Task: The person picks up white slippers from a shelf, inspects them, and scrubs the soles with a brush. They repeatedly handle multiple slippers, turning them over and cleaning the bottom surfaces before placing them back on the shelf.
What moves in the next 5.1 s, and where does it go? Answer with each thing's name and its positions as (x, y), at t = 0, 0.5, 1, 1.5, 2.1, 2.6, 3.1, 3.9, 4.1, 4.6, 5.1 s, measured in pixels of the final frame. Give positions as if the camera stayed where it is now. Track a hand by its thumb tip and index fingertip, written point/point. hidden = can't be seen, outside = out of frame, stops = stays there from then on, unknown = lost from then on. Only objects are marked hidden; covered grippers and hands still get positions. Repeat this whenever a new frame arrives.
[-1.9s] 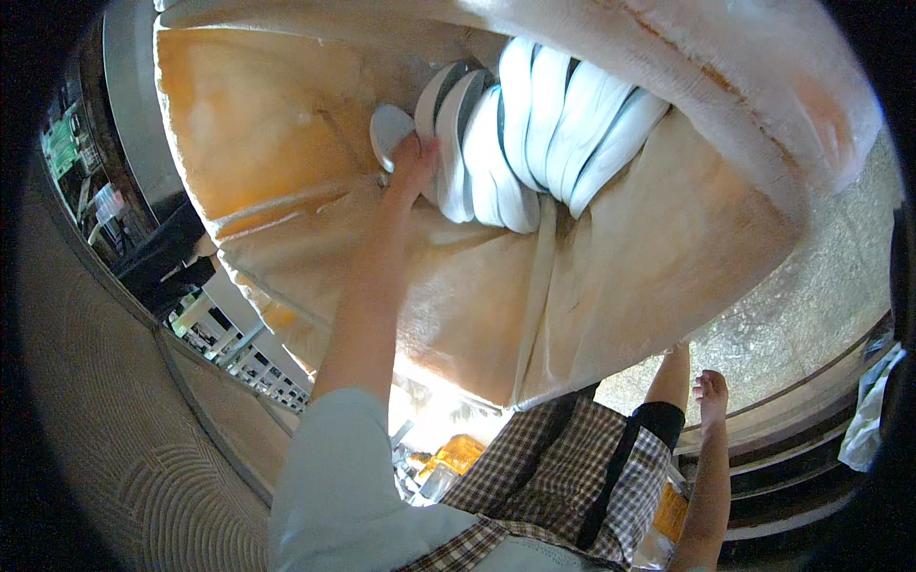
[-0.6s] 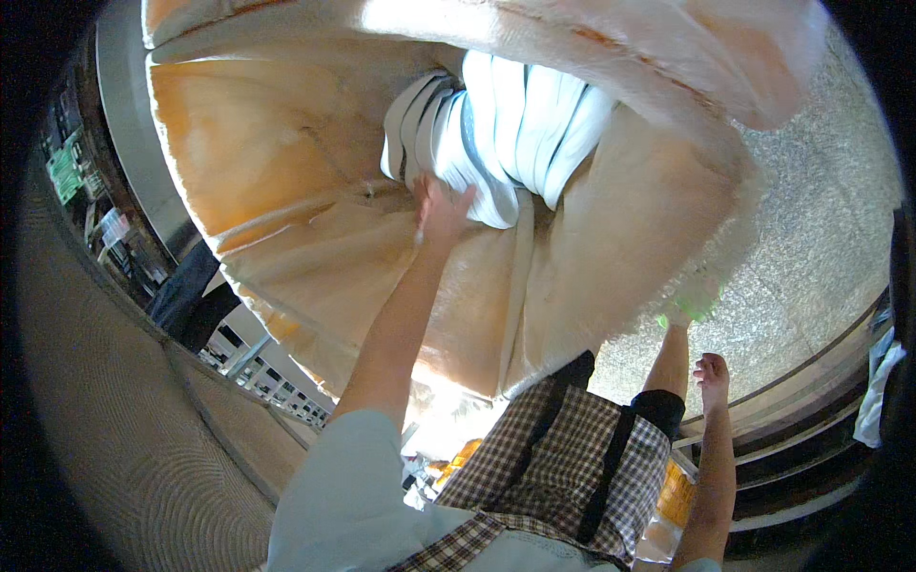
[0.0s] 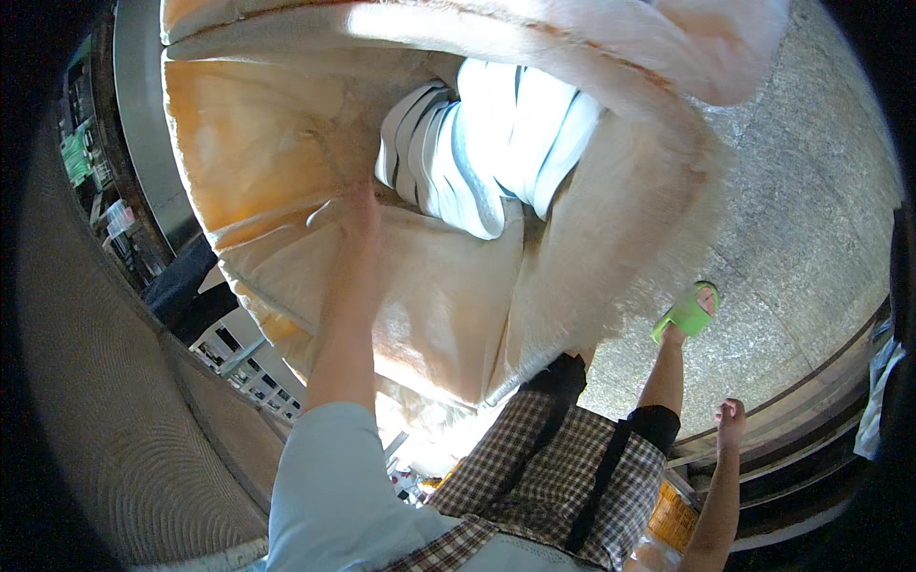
left hand: (372, 188)/(367, 179) (373, 179)/(369, 175) (381, 170)/(374, 164) (392, 144)/(376, 135) (455, 177)/(402, 162) unknown
right hand: (727, 399)/(728, 395) (455, 324)/(423, 288) (404, 147)/(391, 130) (411, 172)/(400, 157) (543, 472)/(540, 459) (744, 566)/(757, 547) unknown

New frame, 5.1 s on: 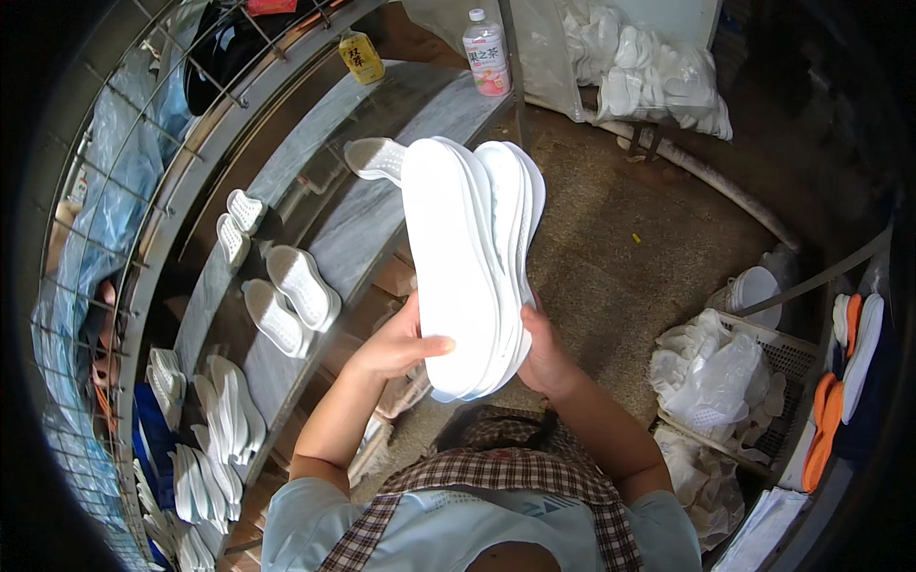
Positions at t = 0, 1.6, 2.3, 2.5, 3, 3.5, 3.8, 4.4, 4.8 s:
white sole with blue tread: (449, 266) (490, 340) (476, 350) (476, 351) (449, 329) (446, 331) (440, 331) (394, 333) (361, 334)
white sole with blue tread: (508, 250) (544, 285) (529, 302) (530, 305) (505, 319) (493, 318) (485, 317) (411, 337) (416, 334)
left hand: (449, 328)/(449, 271) (474, 352)/(483, 309) (472, 348)/(472, 294) (472, 337)/(465, 282) (454, 332)/(445, 275) (449, 331)/(439, 275) (452, 329)/(441, 277) (403, 316)/(448, 274) (400, 327)/(448, 281)
right hand: (518, 302)/(491, 265) (510, 382)/(516, 310) (511, 374)/(517, 308) (512, 363)/(518, 301) (543, 328)/(524, 319) (535, 350)/(526, 330) (515, 387)/(520, 347) (511, 365)/(486, 355) (476, 433)/(480, 377)

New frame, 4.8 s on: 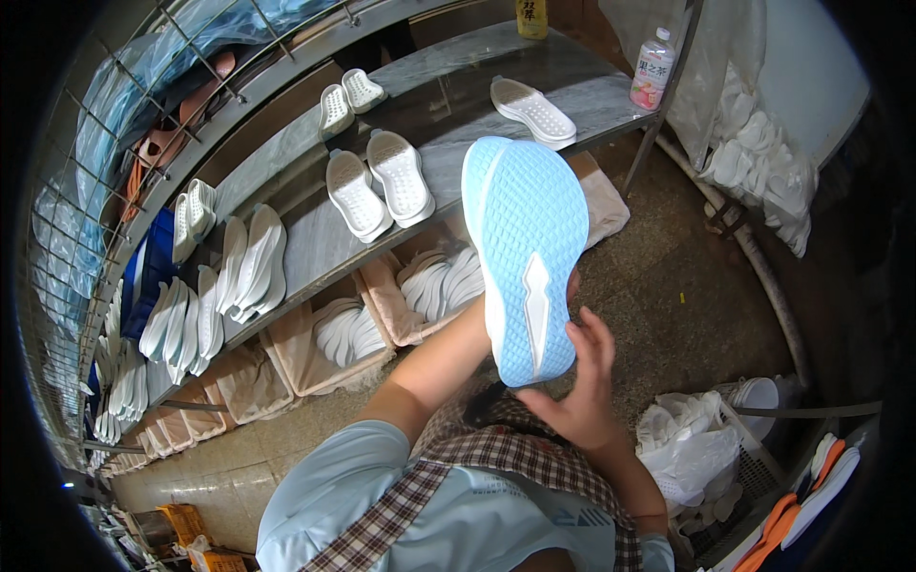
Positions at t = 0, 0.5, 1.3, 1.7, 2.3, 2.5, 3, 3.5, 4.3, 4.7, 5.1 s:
white sole with blue tread: (477, 236) (480, 246) (496, 254) (496, 261) (501, 230) (502, 206) (486, 168) (481, 128) (494, 127) stops
white sole with blue tread: (534, 260) (674, 264) (596, 254) (636, 265) (654, 257) (644, 243) (620, 200) (545, 94) (534, 100) stops
left hand: (518, 247)/(578, 230) (484, 224)/(555, 205) (506, 233)/(567, 221) (498, 222)/(552, 199) (494, 207)/(555, 193) (485, 198)/(558, 186) (482, 170)/(521, 175) (480, 143)/(475, 139) (306, 168)/(292, 163) (329, 131)/(320, 131) (354, 100)/(360, 99)
right hand: (535, 381)/(575, 325) (679, 381)/(667, 316) (569, 369)/(610, 326) (621, 374)/(655, 319) (681, 345)/(658, 300) (673, 332)/(648, 288) (659, 272)/(629, 242) (596, 109)/(569, 108) (610, 113)/(604, 124) (529, 254)/(529, 253) (511, 306)/(511, 304)

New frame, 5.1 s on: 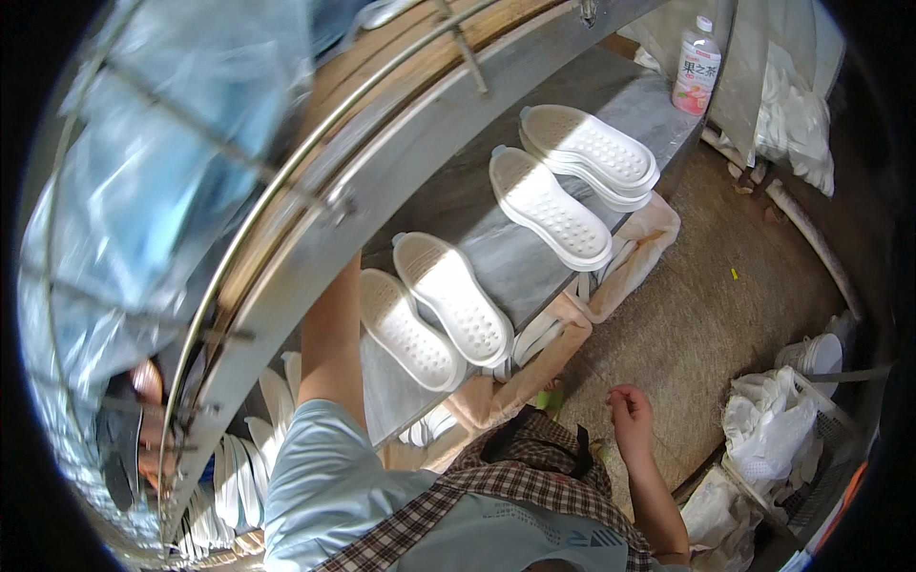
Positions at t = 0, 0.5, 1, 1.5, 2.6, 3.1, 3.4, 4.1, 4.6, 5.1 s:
white sole with blue tread: hidden (581, 484) outside (541, 565) outside outside outside outside outside outside
white sole with blue tread: hidden (645, 493) outside outside outside outside outside outside outside outside
left hand: (347, 180)/(352, 176) (544, 486)/(555, 422) (592, 514)/(605, 468) (544, 501)/(565, 480) (515, 547)/(514, 494) (516, 547)/(514, 495) (516, 526)/(523, 501) (488, 528)/(534, 521) (499, 524)/(549, 519) (488, 531)/(534, 530)
right hand: (611, 396)/(609, 392) (663, 431)/(622, 391) (667, 506)/(613, 480) (625, 496)/(578, 471) outside/(572, 527) outside/(573, 520) outside/(575, 508) outside outside outside

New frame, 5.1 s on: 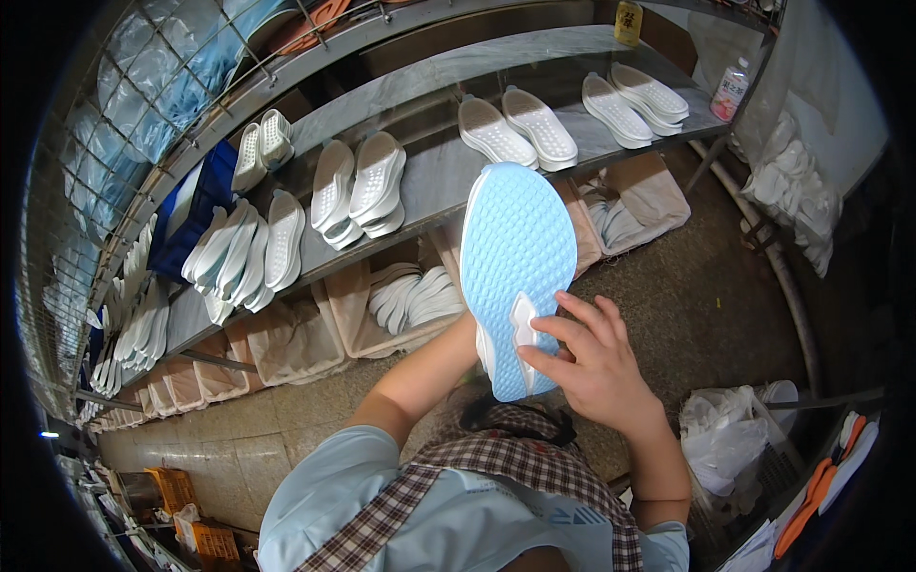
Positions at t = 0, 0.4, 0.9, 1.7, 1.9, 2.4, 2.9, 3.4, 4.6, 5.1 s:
white sole with blue tread: (479, 340) (483, 344) (498, 274) (492, 274) (483, 275) (469, 275) (449, 253) (426, 251) (436, 244) (437, 239)
white sole with blue tread: (518, 279) (513, 277) (609, 279) (652, 303) (648, 310) (628, 286) (610, 241) (577, 228) (575, 123) (544, 119)
left hand: (539, 268)/(579, 283) (515, 263)/(554, 273) (508, 246)/(558, 244) (486, 251)/(558, 241) (484, 241)/(528, 220) (465, 239)/(507, 222) (444, 241)/(487, 231) (431, 236)/(458, 240) (444, 238)/(457, 242) (444, 235)/(458, 235)
right hand: (555, 364)/(532, 353) (530, 379)/(531, 352) (604, 375)/(621, 301) (702, 374)/(657, 315) (696, 374)/(652, 311) (679, 341)/(632, 287) (614, 272)/(569, 266) (593, 256)/(540, 292) (596, 143)/(591, 150) (575, 114)/(582, 123)

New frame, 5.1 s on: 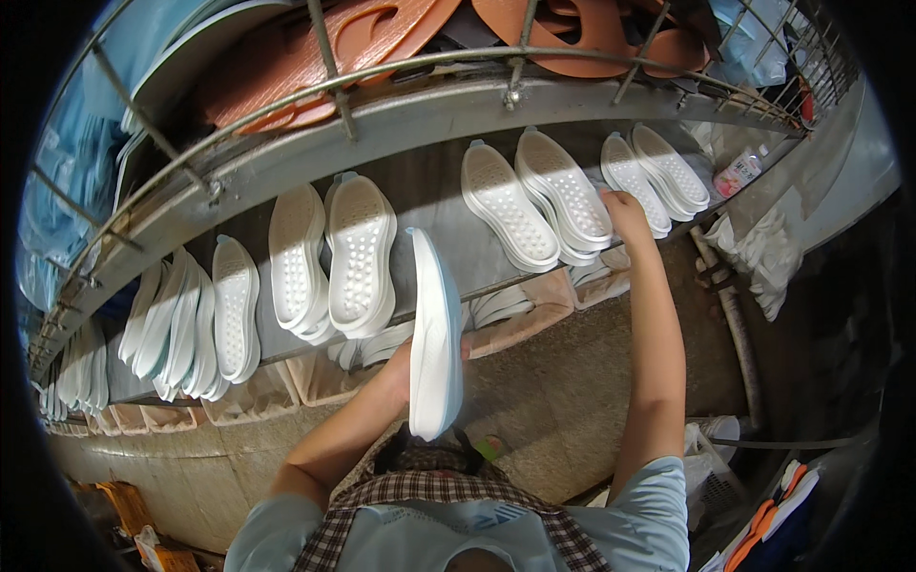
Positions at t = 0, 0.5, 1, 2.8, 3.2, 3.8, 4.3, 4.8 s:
white sole with blue tread: (434, 335) (504, 389) (402, 505) (142, 543) (134, 553) hidden hidden hidden
left hand: (443, 332)/(458, 331) (491, 388)/(503, 367) (366, 512)/(319, 479) (137, 548)/(143, 553) unknown
right hand: (602, 192)/(602, 199) (540, 475)/(570, 404) (449, 500)/(434, 457) (145, 528)/(140, 525) (120, 525)/(121, 526) (108, 517)/(110, 518) unknown

